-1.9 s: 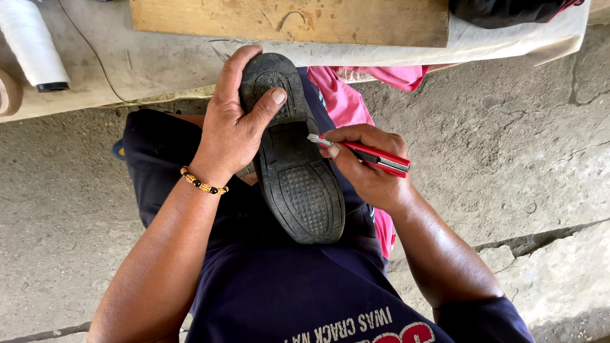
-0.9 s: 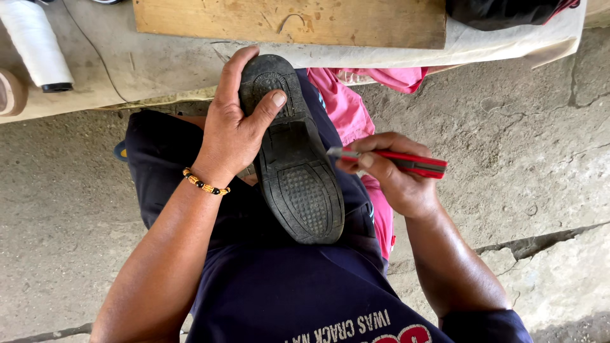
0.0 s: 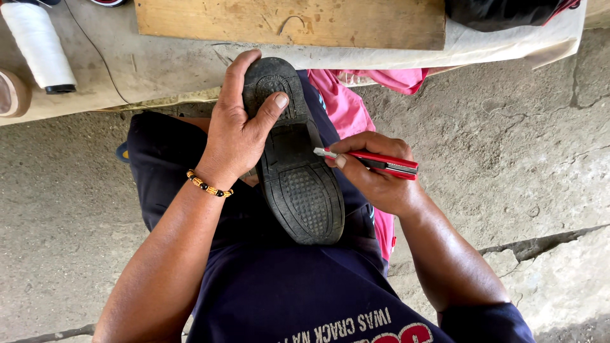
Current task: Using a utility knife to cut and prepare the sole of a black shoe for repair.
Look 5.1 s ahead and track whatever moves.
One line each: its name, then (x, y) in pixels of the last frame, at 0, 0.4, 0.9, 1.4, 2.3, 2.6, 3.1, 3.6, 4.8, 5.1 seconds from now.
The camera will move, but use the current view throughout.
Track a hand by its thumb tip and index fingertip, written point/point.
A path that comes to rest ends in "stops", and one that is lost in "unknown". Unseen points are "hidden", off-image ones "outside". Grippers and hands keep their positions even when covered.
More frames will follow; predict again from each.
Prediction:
black shoe: (292, 155) (291, 149) (242, 140) (252, 163) (220, 148) (221, 149) (224, 153) (226, 155) (239, 163) (239, 165)
red utility knife: (374, 162) (396, 175) (384, 196) (353, 183) (348, 125) (352, 127) (358, 139) (367, 152) (373, 122) (374, 132)
left hand: (281, 95)/(261, 53) (286, 125)/(230, 77) (236, 148)/(209, 126) (254, 226)/(272, 143) (235, 185)/(253, 112) (236, 186)/(254, 113) (238, 188)/(257, 119) (255, 185)/(258, 120) (269, 190)/(277, 136) (271, 188)/(277, 137)
right hand: (334, 156)/(333, 153) (372, 165)/(365, 154) (357, 192)/(345, 175) (325, 188)/(320, 180) (314, 129)/(309, 124) (315, 132)/(310, 129) (325, 143)/(320, 140) (335, 151)/(330, 147) (340, 124)/(335, 123) (341, 132)/(337, 127)

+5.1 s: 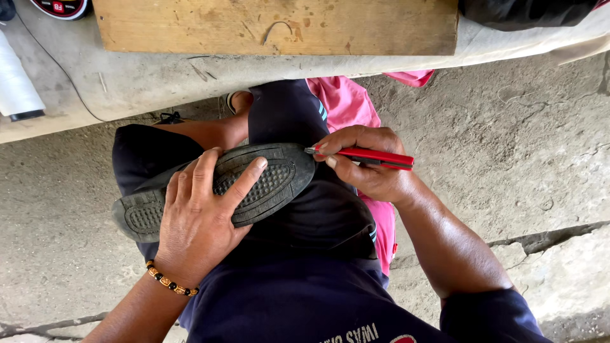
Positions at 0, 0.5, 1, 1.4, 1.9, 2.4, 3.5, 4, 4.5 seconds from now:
black shoe: (219, 191) (217, 196) (230, 200) (243, 193) (248, 194) (254, 174) (261, 176) stops
red utility knife: (365, 157) (363, 149) (353, 122) (355, 110) (364, 126) (362, 84) (359, 130) (358, 146) (356, 160)
left hand: (256, 211)/(259, 160) (277, 217)/(248, 161) (271, 162)/(257, 139) (278, 152)/(261, 136) (281, 148)/(265, 133) (268, 125)/(247, 113) (278, 124)/(254, 110) (278, 128)/(253, 106) (279, 128)/(253, 104)
right hand: (327, 157)/(324, 151) (325, 152)/(318, 144) (308, 130)/(302, 121) (312, 115)/(307, 107) (324, 126)/(320, 116) (309, 84)/(304, 71) (316, 117)/(314, 105) (321, 131)/(320, 120) (321, 146)/(322, 136)

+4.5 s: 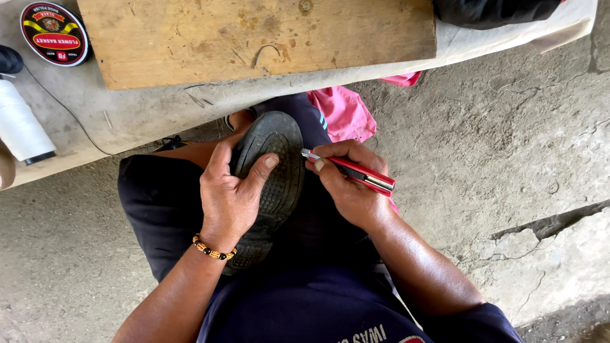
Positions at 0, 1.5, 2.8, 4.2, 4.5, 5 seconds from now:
black shoe: (266, 195) (135, 228) (233, 207) stops
red utility knife: (353, 171) (367, 231) (293, 242) (290, 269) (293, 274) (297, 286)
left hand: (276, 148)/(250, 128) (79, 245)/(43, 243) (230, 256)/(245, 251) (239, 263)/(246, 260) stops
right hand: (318, 160)/(318, 151) (317, 215)/(316, 198) (256, 250)/(254, 236) (256, 268)/(251, 259) (260, 276)/(255, 266) (262, 289)/(259, 282)

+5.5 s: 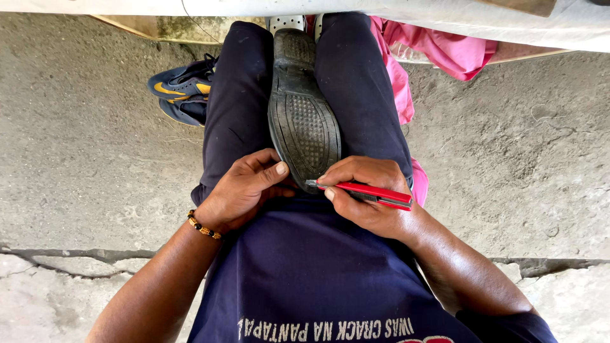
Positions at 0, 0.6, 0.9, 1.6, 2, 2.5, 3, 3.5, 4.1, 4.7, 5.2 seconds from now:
black shoe: (302, 110) (297, 110) (295, 111) (283, 124) (282, 127) (286, 128) (286, 130) (284, 132) (254, 116) (262, 124) (264, 124)
red utility knife: (365, 192) (403, 159) (383, 159) (324, 166) (327, 182) (327, 189) (330, 195) (335, 198) (301, 136) (290, 169) (292, 174)
left hand: (290, 164)/(294, 168) (272, 176)/(289, 147) (276, 202)/(281, 201) (256, 147)/(266, 169) (259, 155)/(265, 174) (260, 154)/(266, 173) (263, 155)/(267, 176) (261, 156)/(264, 177) (230, 170)/(231, 132) (216, 165)/(234, 150) (226, 159)/(240, 148)
right hand: (324, 190)/(322, 181) (362, 153)/(360, 141) (345, 156)/(342, 146) (283, 166)/(280, 150) (285, 181)/(280, 169) (282, 189)/(277, 178) (284, 198)/(279, 192) (289, 205)/(282, 201) (269, 137)/(260, 129) (244, 173)/(241, 157) (246, 176)/(242, 166)

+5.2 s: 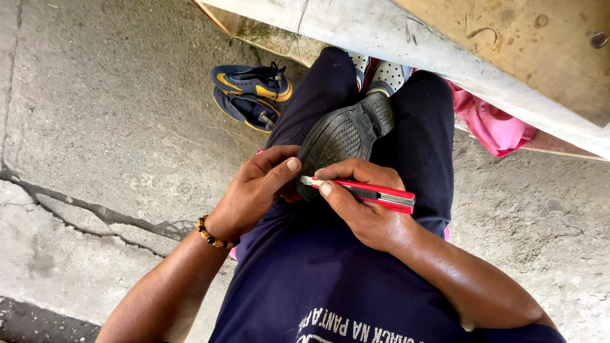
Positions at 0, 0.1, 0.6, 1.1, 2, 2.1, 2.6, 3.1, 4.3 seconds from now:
black shoe: (342, 141) (342, 142) (340, 142) (338, 142) (332, 129) (335, 128) (325, 125) (318, 121) (323, 122)
red utility knife: (363, 192) (363, 194) (364, 199) (364, 207) (359, 153) (360, 153) (353, 155) (333, 155) (350, 159)
left hand: (296, 161)/(306, 155) (296, 162)/(306, 156) (296, 162)/(306, 159) (294, 161)/(304, 158) (295, 160)/(285, 125) (284, 144)/(288, 124) (263, 130)/(279, 117) (260, 124)/(279, 104) (269, 133)/(287, 111)
right hand: (322, 181)/(320, 171) (322, 182)/(318, 173) (320, 191)/(317, 184) (319, 200)/(318, 194) (336, 148)/(323, 140) (338, 147)/(326, 139) (318, 156)/(314, 144) (291, 148)/(290, 136) (306, 150)/(303, 140)

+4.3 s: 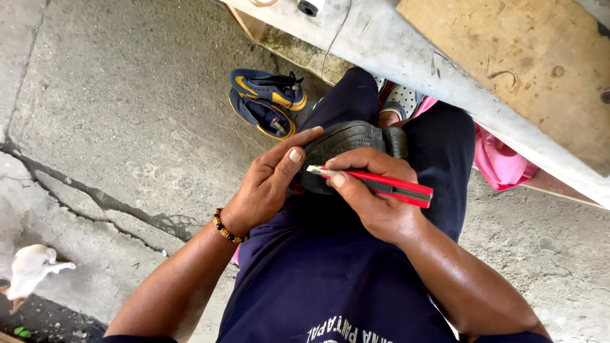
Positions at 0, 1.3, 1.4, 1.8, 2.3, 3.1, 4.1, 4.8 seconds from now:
black shoe: (351, 145) (346, 149) (347, 147) (348, 149) (348, 147) (344, 149) (361, 134) (354, 128)
red utility knife: (376, 185) (365, 189) (364, 187) (366, 193) (368, 191) (388, 165) (410, 168) (395, 167)
left hand: (298, 149)/(316, 129) (294, 150)/(313, 130) (295, 151)/(314, 130) (295, 151)/(314, 131) (295, 151)/(313, 133) (288, 134)/(312, 119) (334, 105)/(367, 91) (326, 101)/(360, 89)
right hand: (333, 171)/(331, 161) (324, 180)/(322, 170) (323, 179)/(322, 168) (319, 184)/(320, 177) (321, 186)/(320, 181) (355, 173)/(347, 164) (365, 160)/(370, 138) (348, 149)/(347, 139)

